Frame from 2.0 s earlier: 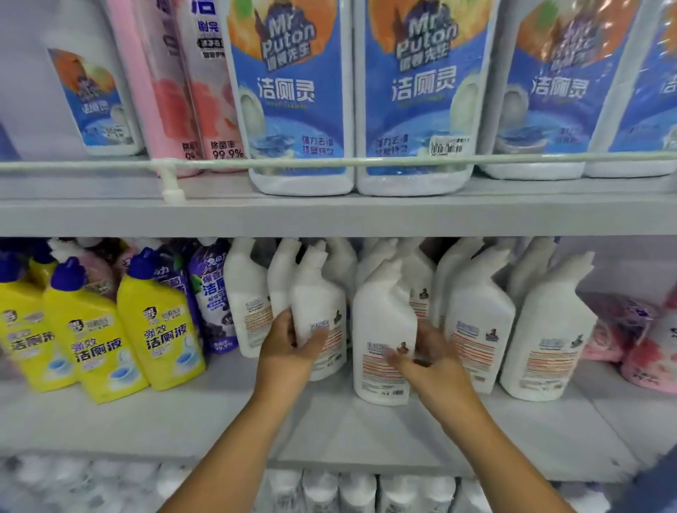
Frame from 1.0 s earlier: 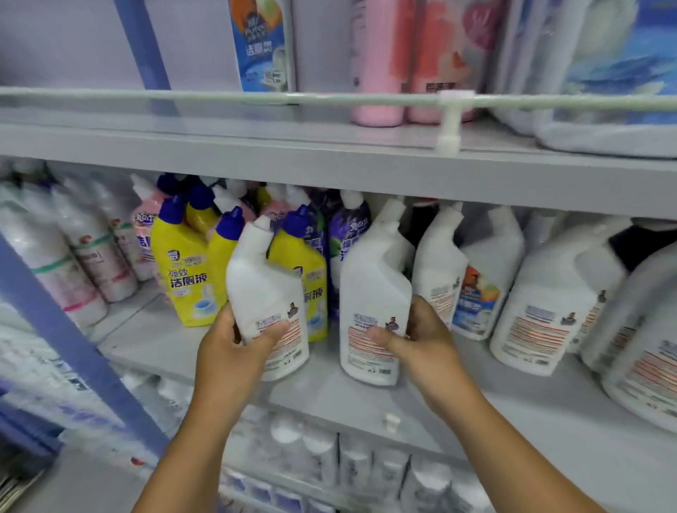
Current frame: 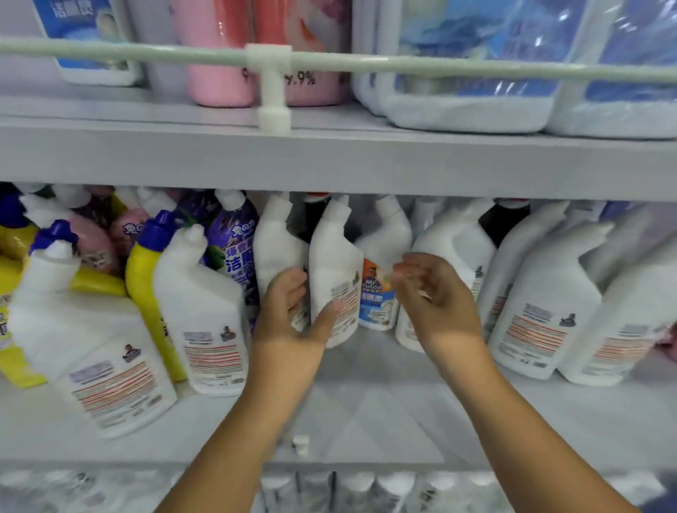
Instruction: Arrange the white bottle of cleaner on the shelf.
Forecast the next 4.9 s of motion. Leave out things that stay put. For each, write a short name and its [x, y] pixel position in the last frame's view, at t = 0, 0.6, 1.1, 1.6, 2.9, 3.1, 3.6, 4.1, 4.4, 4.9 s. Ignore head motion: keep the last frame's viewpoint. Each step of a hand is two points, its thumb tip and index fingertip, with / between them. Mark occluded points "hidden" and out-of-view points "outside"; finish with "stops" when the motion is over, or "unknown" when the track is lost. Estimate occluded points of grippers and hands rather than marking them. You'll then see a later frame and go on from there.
white angled-neck cleaner bottle: [335, 277] [375, 296] [408, 293] [405, 292] [405, 292] [405, 292] [405, 292] hidden hidden hidden
white angled-neck cleaner bottle: [453, 264] [445, 282] [474, 295] [495, 281] [495, 281] [495, 281] [495, 281] [495, 281] [464, 291] [445, 299]
white angled-neck cleaner bottle: [278, 254] [278, 254] [278, 254] [293, 263] [445, 322] [441, 318] [392, 294] [411, 273] stops
blue spray bottle with red trigger: [314, 217] [314, 217] [314, 217] [314, 217] [327, 269] [325, 278] [338, 338] [414, 335] stops
left hand: [335, 305]/[311, 272] [370, 301]/[361, 280] [387, 291]/[383, 270] [311, 261]/[282, 248] [353, 231]/[322, 224] [346, 251]/[316, 239] [351, 314]/[323, 285] [411, 323]/[402, 295] [395, 323]/[398, 305] [401, 319]/[399, 309]
right hand: [394, 276]/[399, 262] [419, 285]/[443, 248] [466, 286]/[490, 271] [461, 299]/[477, 277] [439, 319]/[460, 276] [436, 334]/[457, 284] [386, 310]/[404, 263] [503, 294]/[527, 275] [445, 298]/[463, 274] [588, 276]/[611, 259]

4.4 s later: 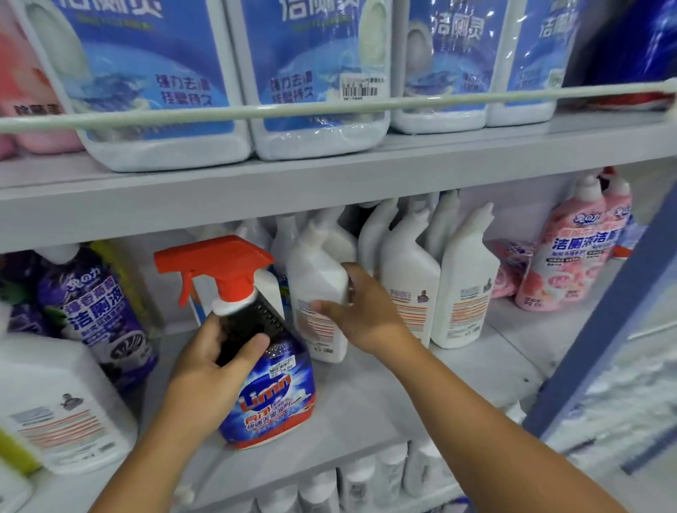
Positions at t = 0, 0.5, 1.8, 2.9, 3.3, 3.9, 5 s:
white angled-neck cleaner bottle: [409, 277] [409, 277] [150, 394] hidden hidden [75, 382] [75, 382]
white angled-neck cleaner bottle: [465, 281] [465, 281] [446, 287] hidden hidden hidden hidden
white angled-neck cleaner bottle: [373, 238] [373, 238] [373, 238] [373, 238] [395, 260] [405, 273] outside
white angled-neck cleaner bottle: [442, 224] [442, 224] [442, 224] [442, 224] [456, 267] [456, 300] [133, 374]
left hand: [261, 339]/[255, 322] [264, 335]/[256, 326] [187, 392]/[125, 376] unknown
right hand: [313, 303]/[330, 276] [414, 257]/[429, 239] [406, 316]/[441, 283] [436, 258]/[467, 238] [427, 283]/[461, 253] [447, 334]/[454, 299] [101, 417]/[129, 377]

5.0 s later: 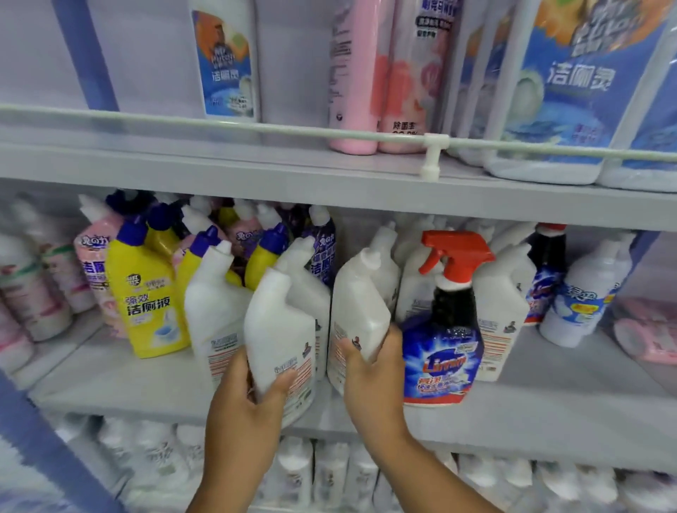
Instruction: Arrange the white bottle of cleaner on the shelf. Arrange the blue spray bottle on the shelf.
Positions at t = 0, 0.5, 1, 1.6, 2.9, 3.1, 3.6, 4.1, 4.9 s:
white angled-neck cleaner bottle: [280, 347] [293, 332] [322, 351] stops
white angled-neck cleaner bottle: [358, 317] [351, 308] [341, 306] stops
blue spray bottle with red trigger: [444, 330] [444, 330] [444, 330] [446, 330] [495, 355] [530, 364] [646, 455] outside outside
blue spray bottle with red trigger: [544, 275] [544, 275] [544, 275] [534, 281] [611, 356] [605, 358] outside outside outside
left hand: [293, 373]/[276, 349] [295, 373]/[264, 338] [480, 357]/[455, 318] [461, 314]/[447, 303] [534, 349]/[504, 334] [564, 358]/[540, 344] outside/[638, 412] outside outside
right hand: [342, 340]/[366, 318] [347, 367]/[357, 330] [548, 339]/[544, 328] [535, 236]/[533, 228] [616, 340]/[626, 316] [625, 355]/[622, 329] outside outside outside

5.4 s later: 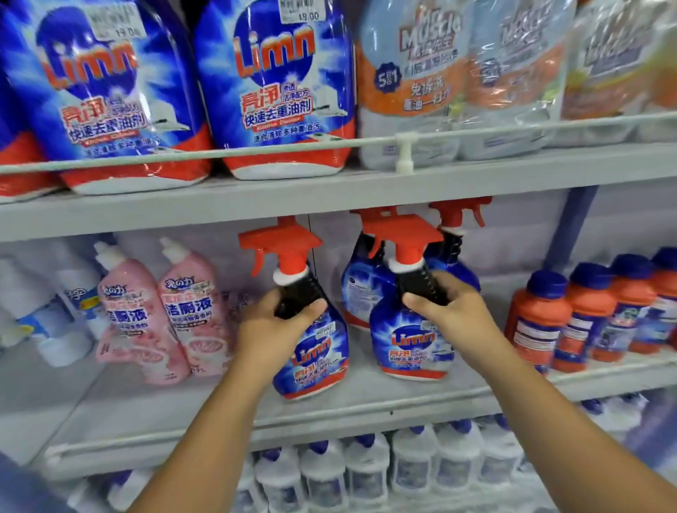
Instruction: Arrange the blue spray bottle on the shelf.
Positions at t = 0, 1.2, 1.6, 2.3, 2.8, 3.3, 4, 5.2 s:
blue spray bottle with red trigger: [413, 312] [375, 308] stops
pink toilet cleaner bottle: [141, 317] [137, 317] [131, 319] outside outside outside outside outside
pink toilet cleaner bottle: [197, 310] [196, 308] [204, 314] [168, 393] outside outside outside outside
left hand: [325, 301]/[311, 295] [137, 323]/[121, 310] [129, 333]/[138, 320] outside outside outside outside [129, 369]/[118, 349]
right hand: [404, 297]/[408, 281] [188, 315]/[209, 291] [192, 321]/[199, 308] [141, 407]/[146, 374] outside outside outside [175, 368]/[191, 353]

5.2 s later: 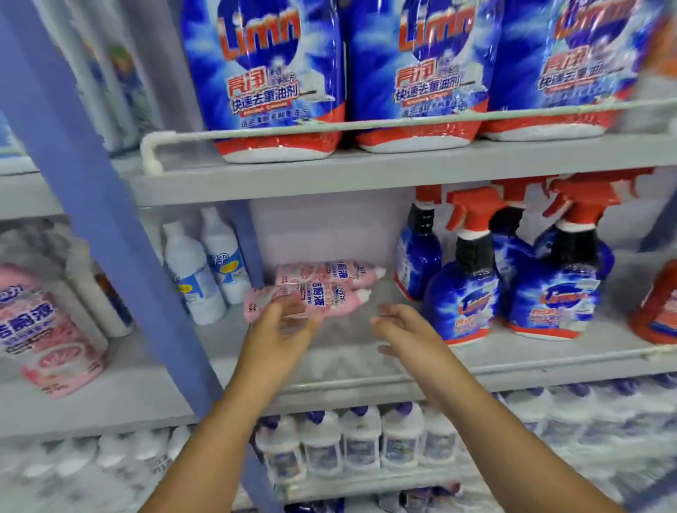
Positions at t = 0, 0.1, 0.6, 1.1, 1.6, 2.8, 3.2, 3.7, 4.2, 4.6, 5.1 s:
pink toilet cleaner bottle: [305, 303] [305, 303] [306, 303] [292, 271] [265, 283] [313, 287] [275, 369] [23, 502] outside outside outside
pink toilet cleaner bottle: [328, 275] [328, 275] [328, 275] [328, 275] [333, 274] [381, 285] [396, 332] [240, 461] [59, 397] [86, 331] [93, 301]
left hand: [319, 321]/[309, 303] [327, 317]/[320, 302] [328, 321]/[317, 278] [317, 287]/[288, 270] [296, 279]/[248, 262] [325, 319]/[301, 296] [302, 419]/[268, 377] outside outside outside outside
right hand: [371, 320]/[373, 309] [371, 309]/[371, 300] [374, 284]/[366, 285] [356, 282]/[351, 284] [341, 257]/[346, 261] [374, 312]/[376, 287] [390, 378]/[391, 344] outside/[231, 458] [43, 444]/[51, 399] [78, 354]/[83, 325] [91, 324]/[96, 306]

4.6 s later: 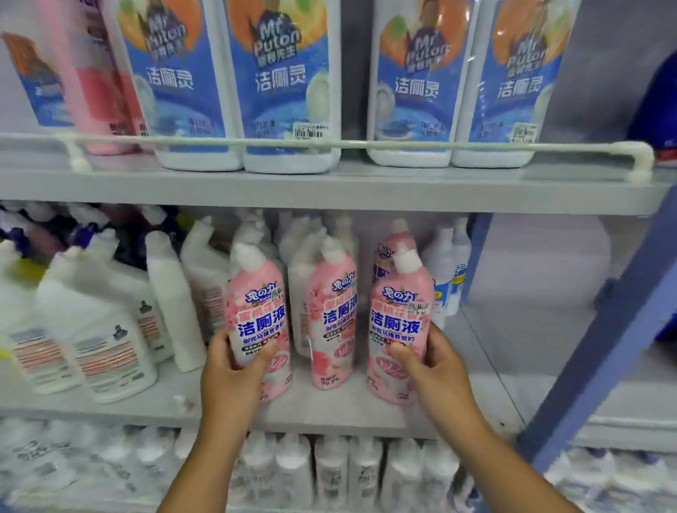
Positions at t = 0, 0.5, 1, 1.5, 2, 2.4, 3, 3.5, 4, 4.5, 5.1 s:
pink toilet cleaner bottle: [257, 326] [264, 304] [261, 312] [261, 312] hidden hidden hidden hidden hidden hidden hidden
pink toilet cleaner bottle: [400, 328] [377, 297] [376, 294] [376, 294] hidden hidden hidden hidden hidden hidden hidden
left hand: [274, 344]/[253, 329] [279, 331]/[265, 314] [347, 405]/[325, 369] outside/[644, 480] outside outside outside [671, 316]/outside outside outside outside
right hand: [393, 350]/[397, 322] [373, 320]/[378, 302] [435, 388]/[445, 363] outside outside outside outside outside outside outside outside

